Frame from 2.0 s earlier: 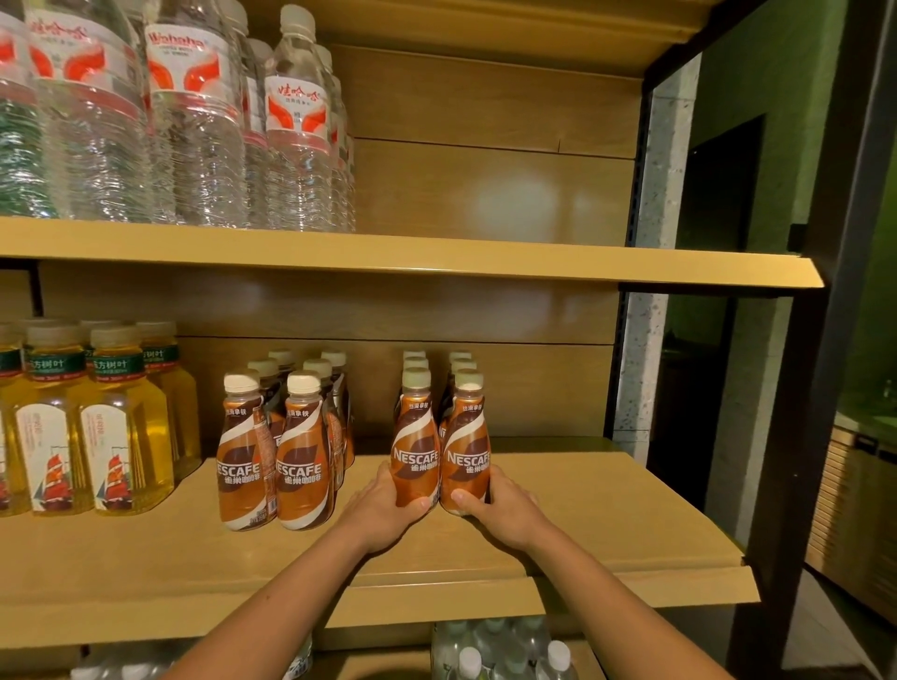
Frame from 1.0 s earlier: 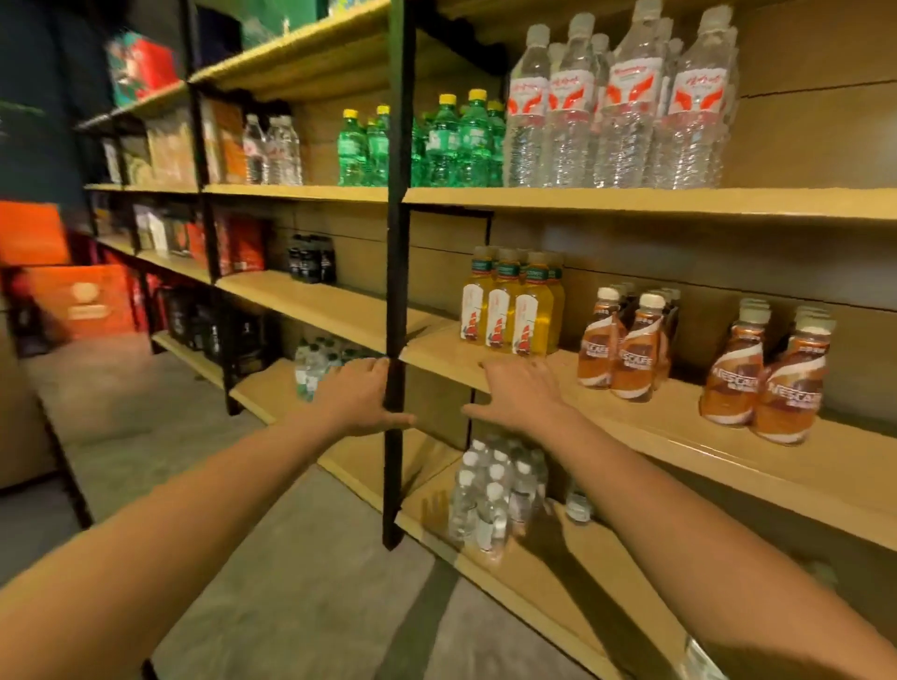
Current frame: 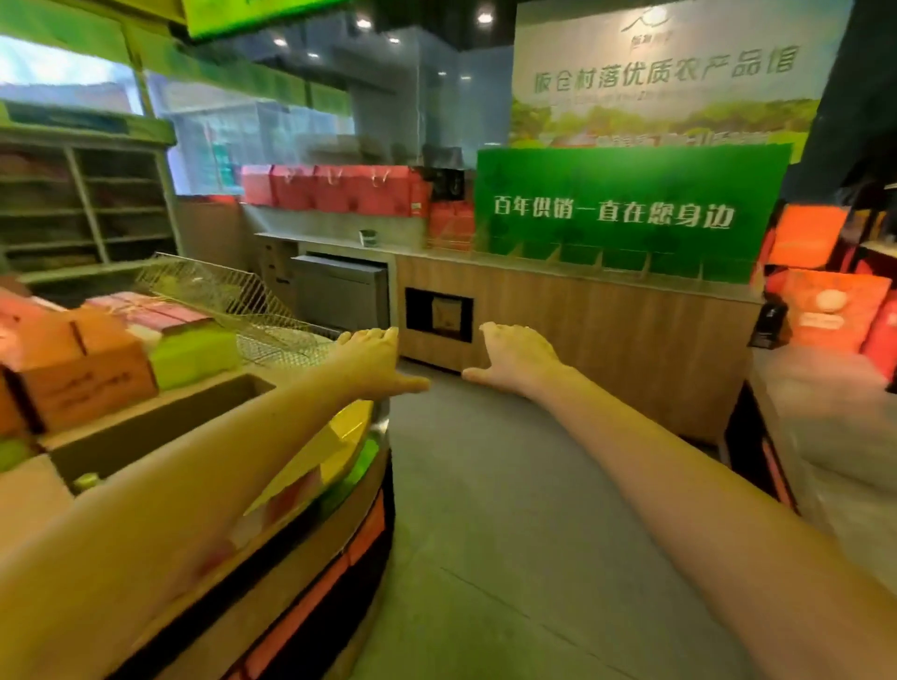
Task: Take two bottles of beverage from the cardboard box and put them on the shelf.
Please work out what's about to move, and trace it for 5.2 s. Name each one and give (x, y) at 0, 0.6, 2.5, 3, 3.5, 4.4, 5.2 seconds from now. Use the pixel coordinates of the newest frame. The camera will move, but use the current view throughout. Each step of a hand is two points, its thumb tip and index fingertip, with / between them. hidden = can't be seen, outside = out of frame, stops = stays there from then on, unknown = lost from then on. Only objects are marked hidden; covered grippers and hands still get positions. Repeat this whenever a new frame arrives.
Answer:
brown Nescafe coffee bottle: hidden (248, 386) (261, 434) (255, 435) (228, 365) (607, 420) hidden
brown Nescafe coffee bottle: hidden (259, 394) hidden hidden (254, 373) (705, 460) hidden
left hand: (432, 378)/(395, 328) (226, 355)/(188, 327) (253, 425)/(253, 412) (253, 423)/(254, 416) (235, 347)/(231, 340) (619, 382)/(612, 374) unknown
right hand: (459, 368)/(482, 326) (248, 355)/(260, 329) unknown

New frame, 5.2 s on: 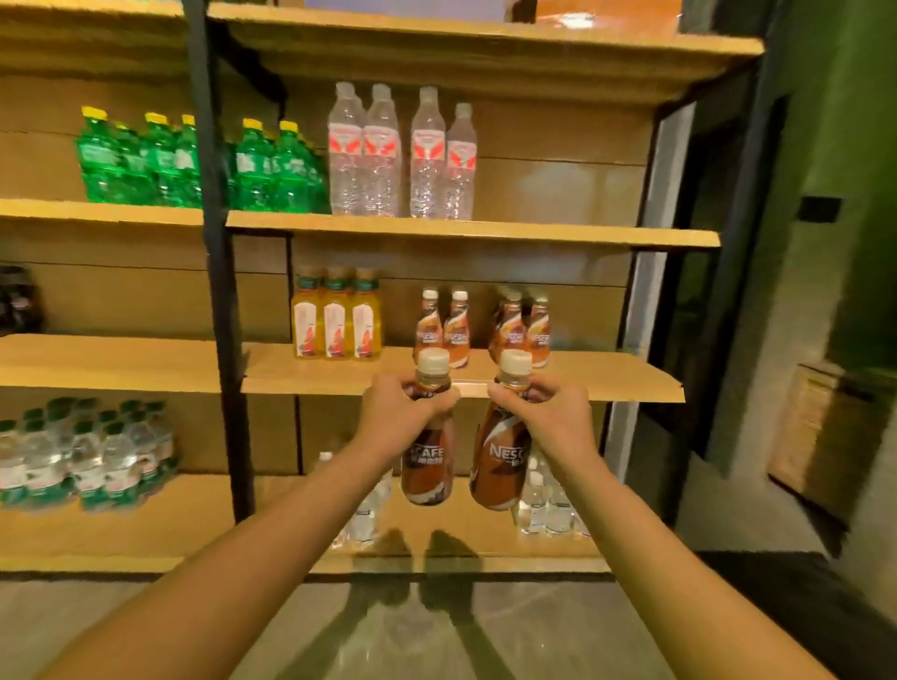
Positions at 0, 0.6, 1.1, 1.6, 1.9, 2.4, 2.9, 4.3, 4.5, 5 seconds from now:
brown Nescafe coffee bottle: (429, 433) (589, 349) (592, 340) (595, 338) (589, 341) (577, 333) (574, 331) hidden hidden hidden
brown Nescafe coffee bottle: (505, 435) (634, 347) (627, 342) (623, 341) (619, 342) (603, 334) (599, 332) hidden hidden hidden
left hand: (459, 390)/(446, 377) (604, 322)/(594, 317) (606, 315)/(590, 313) (615, 347)/(595, 336) (602, 370)/(586, 358) (589, 359)/(573, 355) (588, 355)/(560, 344) unknown
right hand: (485, 387)/(497, 382) (621, 314)/(630, 315) (619, 313)/(627, 314) (618, 335)/(629, 328) (611, 365)/(615, 358) (594, 354)/(602, 351) (594, 348)/(610, 341) unknown

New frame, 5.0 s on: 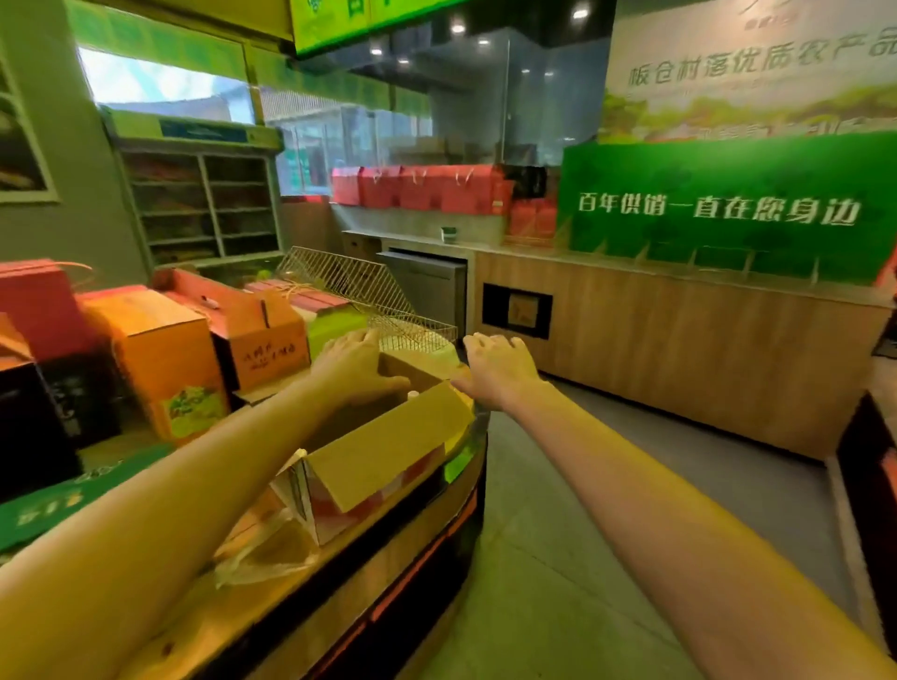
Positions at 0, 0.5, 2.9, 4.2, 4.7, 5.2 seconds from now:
brown Nescafe coffee bottle: hidden (415, 374) (391, 390) outside hidden hidden
left hand: (412, 378)/(380, 326) (390, 324)/(364, 293) (394, 374)/(396, 367) unknown
right hand: (448, 377)/(465, 342) (403, 324)/(410, 299) (402, 385)/(418, 385) unknown

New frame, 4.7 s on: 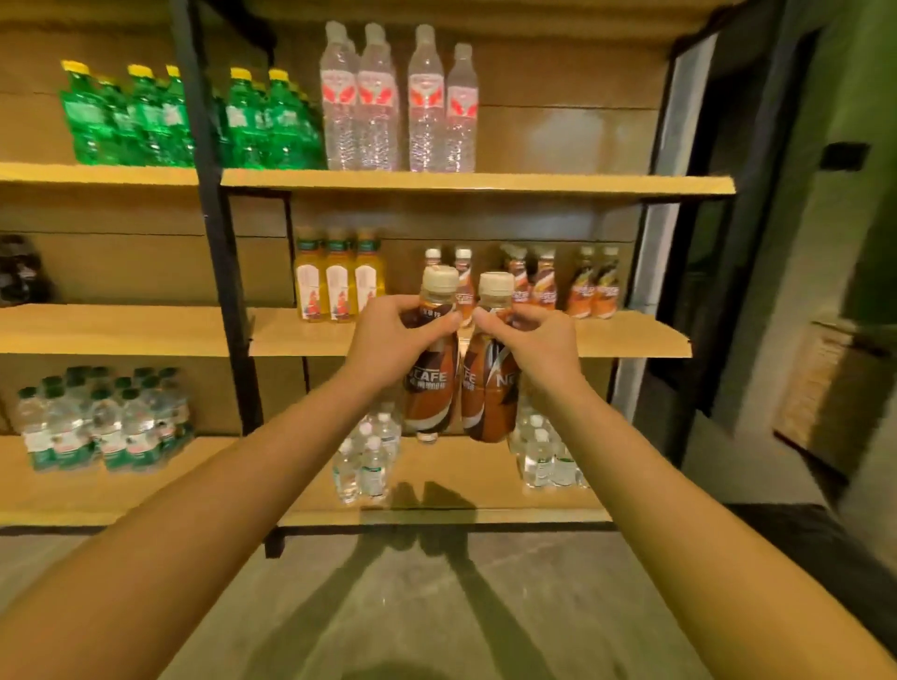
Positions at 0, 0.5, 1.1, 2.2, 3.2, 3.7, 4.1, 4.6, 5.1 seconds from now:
brown Nescafe coffee bottle: (433, 359) (575, 302) (599, 297) (593, 296) (581, 293) (579, 291) (580, 295) (580, 295) hidden
brown Nescafe coffee bottle: (491, 363) (627, 299) (640, 291) (625, 295) (614, 292) (609, 290) (624, 272) hidden hidden
left hand: (464, 314)/(458, 304) (598, 271)/(582, 269) (617, 271)/(604, 272) (607, 324)/(588, 307) (596, 319)/(578, 314) (594, 316)/(562, 303) (605, 302)/(587, 266) (428, 355)/(378, 310) unknown
right hand: (477, 309)/(484, 313) (614, 262)/(615, 271) (632, 263)/(641, 266) (613, 323)/(628, 308) (601, 314)/(613, 306) (596, 313)/(611, 307) (602, 296)/(617, 268) (440, 354)/(424, 318) unknown

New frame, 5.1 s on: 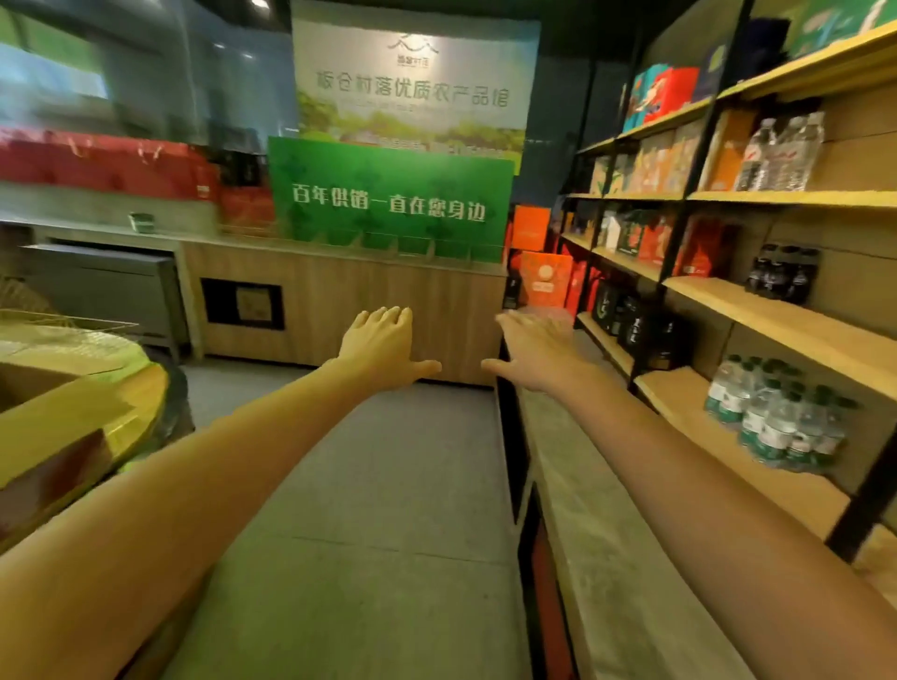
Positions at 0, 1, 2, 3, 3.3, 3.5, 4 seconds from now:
left hand: (442, 361)/(409, 309) (78, 326)/(24, 297) outside outside outside outside outside
right hand: (479, 362)/(499, 317) (94, 313)/(86, 280) outside outside outside outside outside

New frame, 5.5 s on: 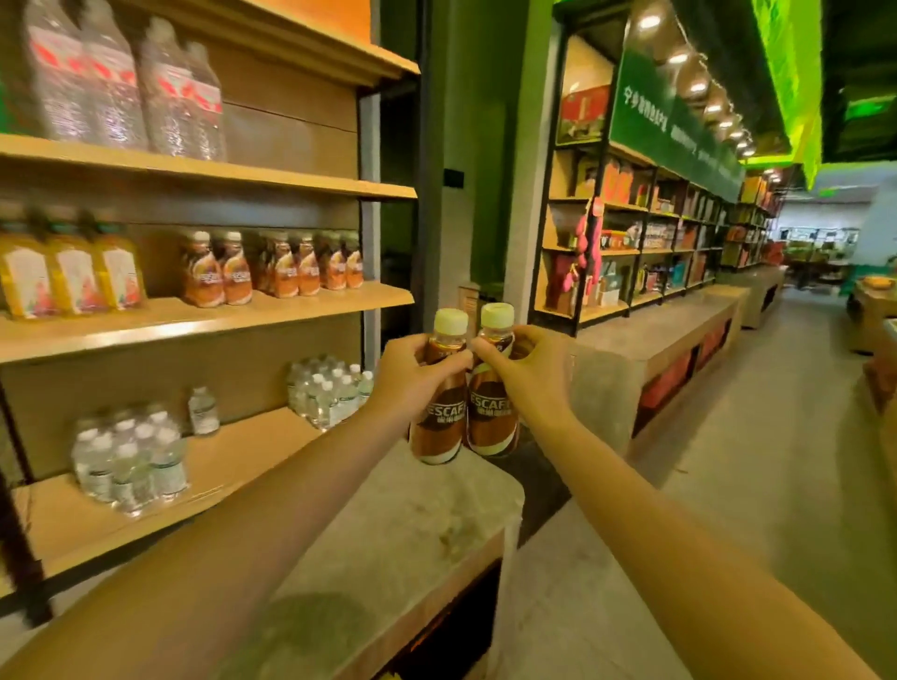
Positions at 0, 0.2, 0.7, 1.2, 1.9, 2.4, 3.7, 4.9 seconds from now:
brown Nescafe coffee bottle: (440, 394) (405, 343) (375, 307) (356, 274) (338, 273) (332, 275) (329, 270) hidden
brown Nescafe coffee bottle: (492, 387) (443, 344) (400, 305) (377, 271) (355, 273) (352, 275) (346, 271) hidden
left hand: (463, 345)/(454, 337) (425, 302)/(417, 296) (391, 277)/(385, 272) (370, 246)/(363, 244) (355, 248)/(349, 246) (358, 283)/(340, 285) (355, 278)/(321, 265) (283, 398)/(202, 397)
right hand: (469, 335)/(487, 329) (431, 300)/(440, 293) (396, 271)/(399, 269) (376, 241)/(380, 241) (361, 248)/(362, 244) (361, 278)/(360, 284) (357, 276)/(368, 267) (284, 388)/(232, 365)

